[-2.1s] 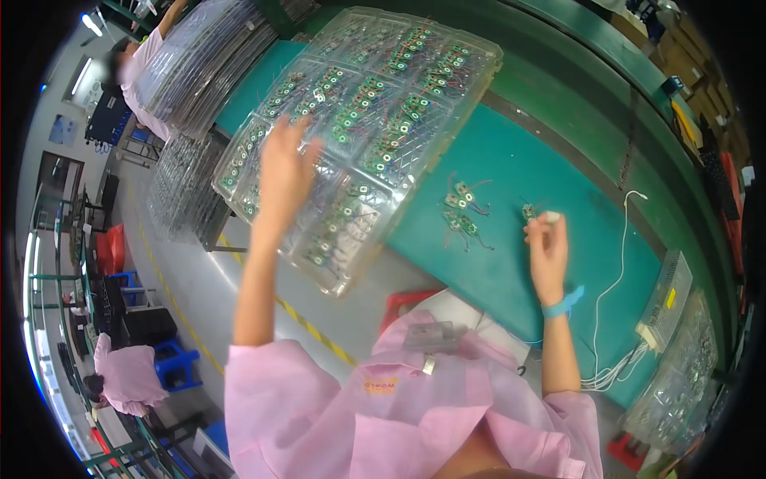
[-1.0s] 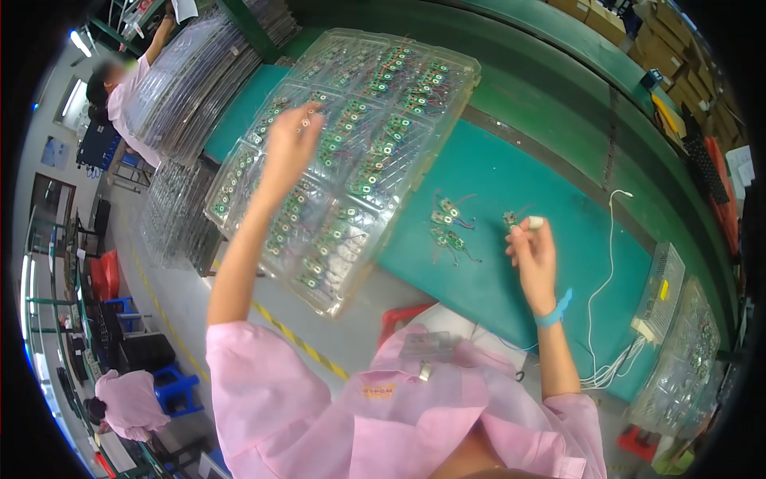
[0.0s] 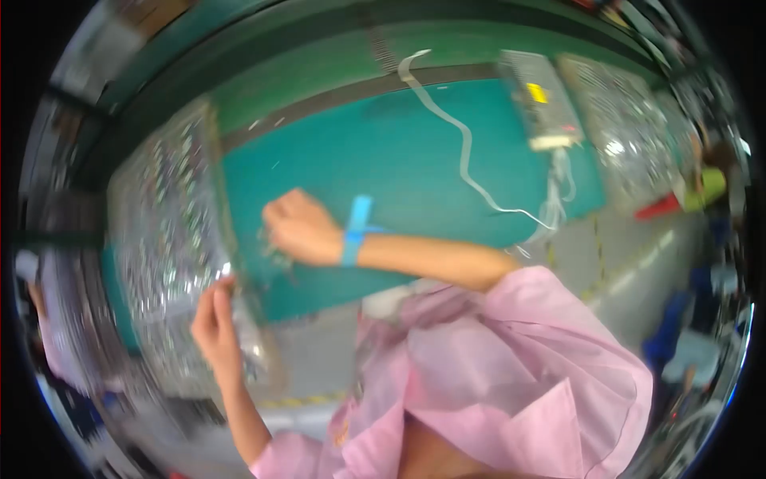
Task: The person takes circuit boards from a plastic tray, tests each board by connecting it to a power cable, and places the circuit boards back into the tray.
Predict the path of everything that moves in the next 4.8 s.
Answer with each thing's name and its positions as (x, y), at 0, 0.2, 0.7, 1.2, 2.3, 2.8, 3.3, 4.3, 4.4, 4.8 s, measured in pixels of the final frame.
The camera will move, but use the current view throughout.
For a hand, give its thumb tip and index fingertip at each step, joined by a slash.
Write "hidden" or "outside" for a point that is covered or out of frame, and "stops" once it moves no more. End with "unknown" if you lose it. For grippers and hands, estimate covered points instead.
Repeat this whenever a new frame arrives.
left hand: (222, 293)/(230, 280) (231, 280)/(237, 263) (242, 244)/(242, 231) (165, 245)/(167, 235) (106, 264)/(104, 270) unknown
right hand: (280, 233)/(278, 222) (275, 221)/(279, 209) (270, 232)/(276, 224) (331, 165)/(339, 165) (322, 178)/(323, 170) unknown

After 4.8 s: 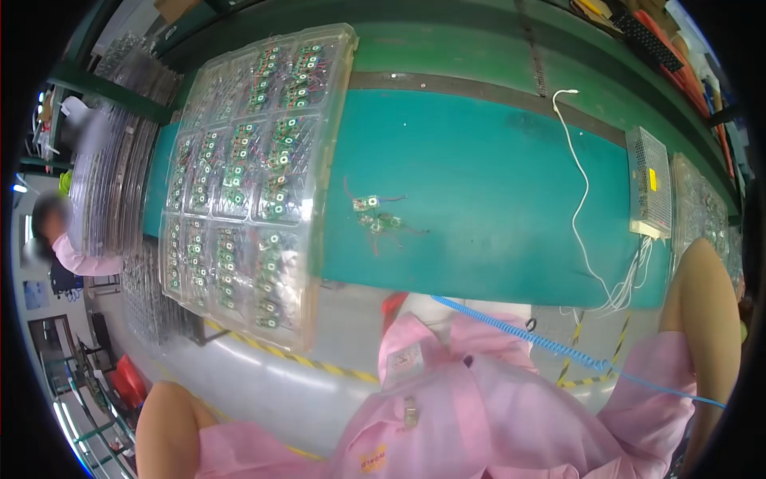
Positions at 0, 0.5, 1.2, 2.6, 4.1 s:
small green circuit board with wires: (372, 224) (372, 224) (372, 224) (372, 224) (306, 314)

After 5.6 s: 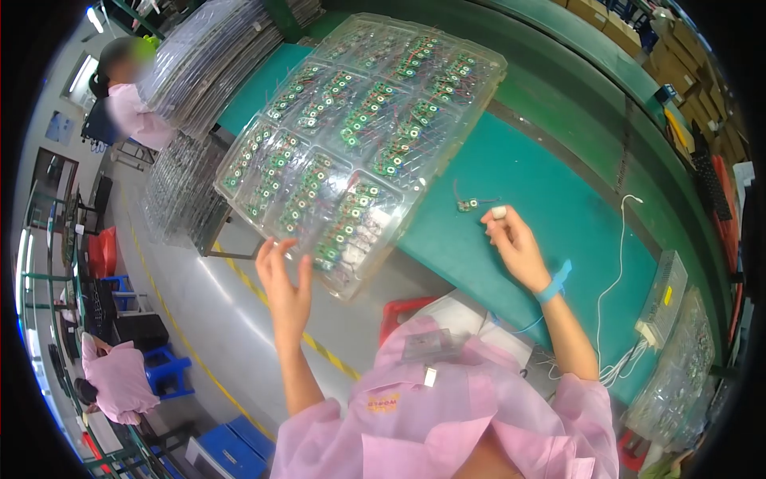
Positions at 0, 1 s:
small green circuit board with wires: (467, 205) (453, 276)
left hand: (310, 259)/(298, 242) (443, 271)/(445, 261)

